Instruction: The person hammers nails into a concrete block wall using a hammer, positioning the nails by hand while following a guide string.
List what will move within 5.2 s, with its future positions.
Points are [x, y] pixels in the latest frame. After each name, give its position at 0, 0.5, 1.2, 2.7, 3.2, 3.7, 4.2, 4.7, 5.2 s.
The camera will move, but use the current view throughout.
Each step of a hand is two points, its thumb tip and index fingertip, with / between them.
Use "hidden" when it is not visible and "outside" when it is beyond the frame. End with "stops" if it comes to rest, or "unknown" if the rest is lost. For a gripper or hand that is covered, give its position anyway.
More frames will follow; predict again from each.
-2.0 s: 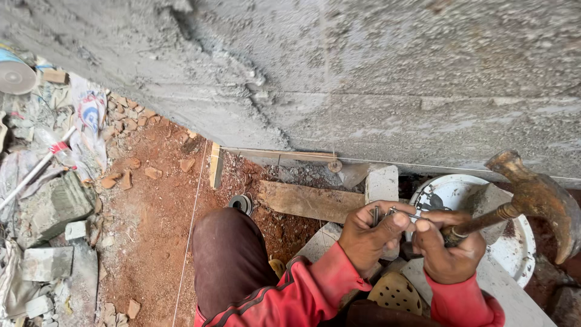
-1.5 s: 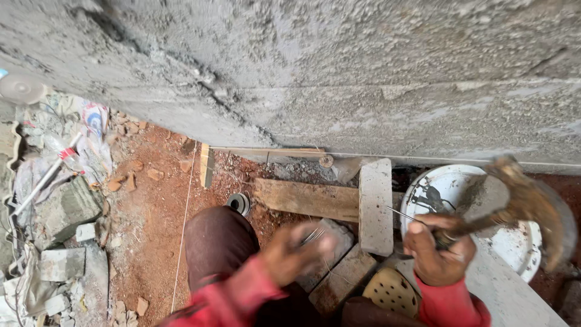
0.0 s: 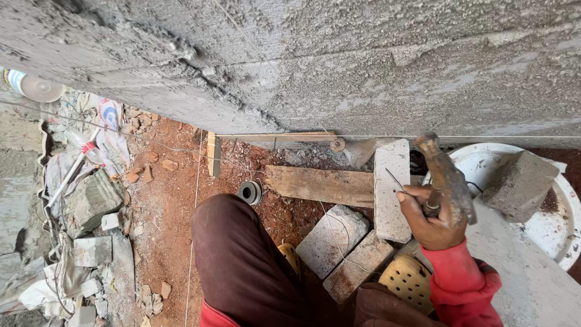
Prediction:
claw hammer: [439, 193] [435, 204] [427, 190] [457, 207] [456, 213] [452, 216] [450, 214] stops
single steel nail: [395, 180] [396, 185] [393, 178] [376, 147] [370, 137] stops
left hand: [169, 278]/[172, 276] [344, 184]/[355, 204] [364, 172]/[376, 186] [373, 153]/[376, 150] [367, 146]/[370, 146] [365, 147]/[368, 146] stops
right hand: [404, 197]/[412, 188] [403, 205]/[411, 196] [394, 196]/[403, 186] [425, 216]/[439, 207] [426, 222]/[436, 214] [425, 226]/[436, 216] [423, 227]/[433, 217] stops

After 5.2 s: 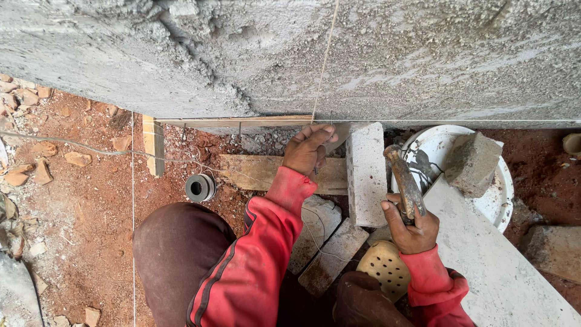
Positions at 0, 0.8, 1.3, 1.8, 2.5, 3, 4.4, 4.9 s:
claw hammer: [406, 191] [405, 190] [403, 190] [403, 190] [401, 192] [401, 192] [377, 165] [374, 167]
right hand: [385, 205]/[391, 196] [384, 205]/[390, 195] [383, 205]/[389, 195] [382, 205]/[388, 195] [383, 205]/[388, 197] [385, 206]/[391, 197] [399, 175]/[403, 150] [393, 173]/[400, 149]

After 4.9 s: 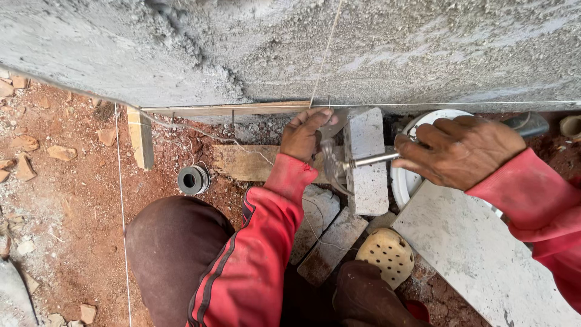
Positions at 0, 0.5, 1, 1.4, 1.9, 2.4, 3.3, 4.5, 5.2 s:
claw hammer: [379, 158] [380, 158] [380, 148] [380, 147] [378, 143] [378, 153] [378, 145] [376, 130] [383, 136]
left hand: [323, 116]/[328, 114] [322, 118]/[331, 116] [323, 119]/[332, 117] [320, 118]/[330, 115] [318, 118]/[330, 116] [313, 123]/[322, 124] [313, 132]/[323, 139] [314, 136]/[317, 144] [312, 141]/[323, 146]
right hand: [399, 164]/[406, 139] [403, 168]/[410, 139] [413, 155]/[411, 132] [403, 156]/[406, 129] [404, 153]/[413, 128] [403, 158]/[405, 134] [398, 148]/[405, 123] [402, 139]/[416, 118] [405, 142]/[419, 123]

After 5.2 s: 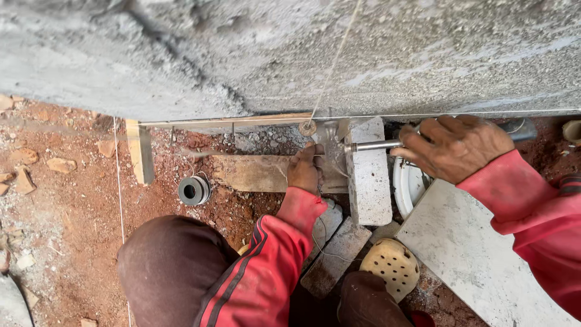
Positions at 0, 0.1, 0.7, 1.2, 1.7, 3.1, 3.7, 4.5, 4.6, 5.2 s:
claw hammer: [379, 144] [380, 155] [386, 162] [389, 164] [388, 159] stops
right hand: [402, 151]/[415, 132] [398, 160]/[411, 140] [402, 167]/[418, 151] [404, 171]/[420, 154] [403, 167]/[416, 148] stops

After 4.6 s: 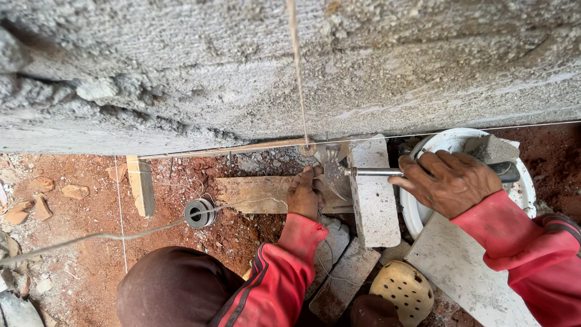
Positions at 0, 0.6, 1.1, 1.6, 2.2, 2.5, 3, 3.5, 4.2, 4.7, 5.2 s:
claw hammer: [379, 172] [379, 176] [377, 172] [377, 169] [378, 167] [378, 167] [395, 187] [375, 187] [369, 187] [377, 178] [390, 159]
bunch of steel nails: hidden [313, 192] [309, 191] [309, 190] [310, 190] [310, 190] [324, 185] [351, 185] [346, 185] [353, 183] [346, 178]
left hand: [307, 168]/[319, 174] [300, 167]/[318, 171] [291, 166]/[315, 168] [290, 164]/[313, 168] [292, 164]/[316, 167] [292, 165]/[316, 167] [308, 162]/[328, 162] [333, 162]/[360, 159] [333, 162]/[358, 155] [340, 157]/[361, 156] [357, 171]/[362, 167]
right hand: [399, 185]/[406, 160] [395, 186]/[404, 162] [394, 184]/[401, 160] [393, 179]/[403, 157] [395, 179]/[403, 155] [394, 179]/[405, 157] [415, 197]/[427, 185] [368, 210]/[380, 207] [367, 207]/[375, 194] [373, 202]/[374, 185] [371, 183]/[377, 182]

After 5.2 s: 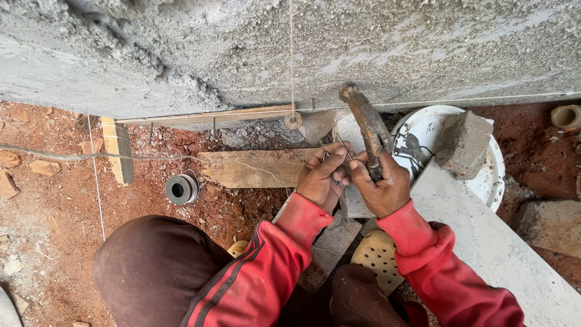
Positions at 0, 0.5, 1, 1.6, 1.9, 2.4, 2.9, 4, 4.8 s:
claw hammer: [370, 138] [397, 165] [406, 173] [403, 173] [401, 173] [375, 175] [362, 154] [362, 163] [363, 142]
bunch of steel nails: [329, 160] [296, 132] [297, 130] [296, 128] [296, 129] [295, 130] [289, 129] [290, 131] hidden
single steel nail: [343, 145] [318, 112] [319, 111] [319, 108] [319, 108] [319, 109] [313, 109] stops
left hand: [339, 152]/[344, 148] [316, 126]/[318, 121] [317, 123]/[321, 118] [318, 121]/[321, 117] [318, 121]/[321, 117] [316, 121]/[318, 117] [310, 121]/[315, 116] [310, 121]/[314, 118] [305, 121]/[311, 119]
right hand: [354, 163]/[359, 162] [375, 177]/[378, 169] [381, 184]/[385, 175] [381, 183]/[386, 177] [381, 185]/[384, 178] [389, 184]/[397, 174] [389, 161]/[411, 140] [384, 169]/[404, 147] [394, 145]/[407, 128]

